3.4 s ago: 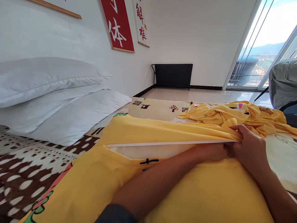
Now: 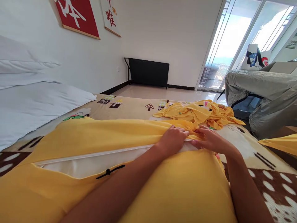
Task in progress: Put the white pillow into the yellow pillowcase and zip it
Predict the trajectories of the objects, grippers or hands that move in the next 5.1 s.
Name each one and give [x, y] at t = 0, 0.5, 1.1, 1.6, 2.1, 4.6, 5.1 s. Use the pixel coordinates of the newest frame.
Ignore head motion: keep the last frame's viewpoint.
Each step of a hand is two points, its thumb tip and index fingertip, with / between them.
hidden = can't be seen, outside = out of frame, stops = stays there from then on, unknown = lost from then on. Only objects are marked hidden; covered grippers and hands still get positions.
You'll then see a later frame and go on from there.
yellow pillowcase: [128, 172] [128, 171] [129, 171] [130, 170] [130, 170] [77, 123] [109, 123]
white pillow: [104, 163] [103, 162] [104, 162] [106, 161] [105, 161] [149, 181] [142, 175]
left hand: [182, 137]/[187, 137] [191, 146]/[193, 134] [189, 142]/[194, 144] [188, 143]/[193, 145] [191, 147]/[192, 146] unknown
right hand: [192, 139]/[195, 138] [201, 124]/[201, 122] [204, 131]/[202, 131] [197, 124]/[198, 129] [195, 125]/[197, 130] [228, 109]/[216, 120] [220, 121]/[213, 127]

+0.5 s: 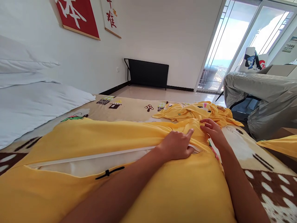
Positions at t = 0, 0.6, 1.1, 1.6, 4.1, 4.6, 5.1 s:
yellow pillowcase: [128, 172] [128, 172] [130, 172] [130, 171] [77, 125] [109, 125] [141, 126]
white pillow: [102, 164] [103, 163] [105, 163] [105, 163] [149, 183] [141, 176] [148, 180]
left hand: [191, 148]/[192, 136] [189, 143]/[193, 146] stops
right hand: [200, 126]/[200, 123] [203, 132]/[201, 133] [197, 125]/[197, 130] [195, 126]/[197, 131] [227, 111]/[215, 121] [219, 122]/[212, 129] [226, 125]/[217, 132]

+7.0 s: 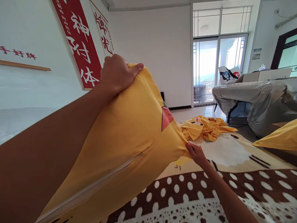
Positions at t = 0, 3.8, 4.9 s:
yellow pillowcase: [123, 139] [104, 175] [109, 173]
white pillow: [97, 185] [150, 172] [145, 185]
left hand: [144, 67]/[129, 76] [133, 186]/[138, 165] [107, 208]/[118, 196]
right hand: [187, 146]/[191, 154] [173, 173]/[170, 170] [177, 172]/[174, 172]

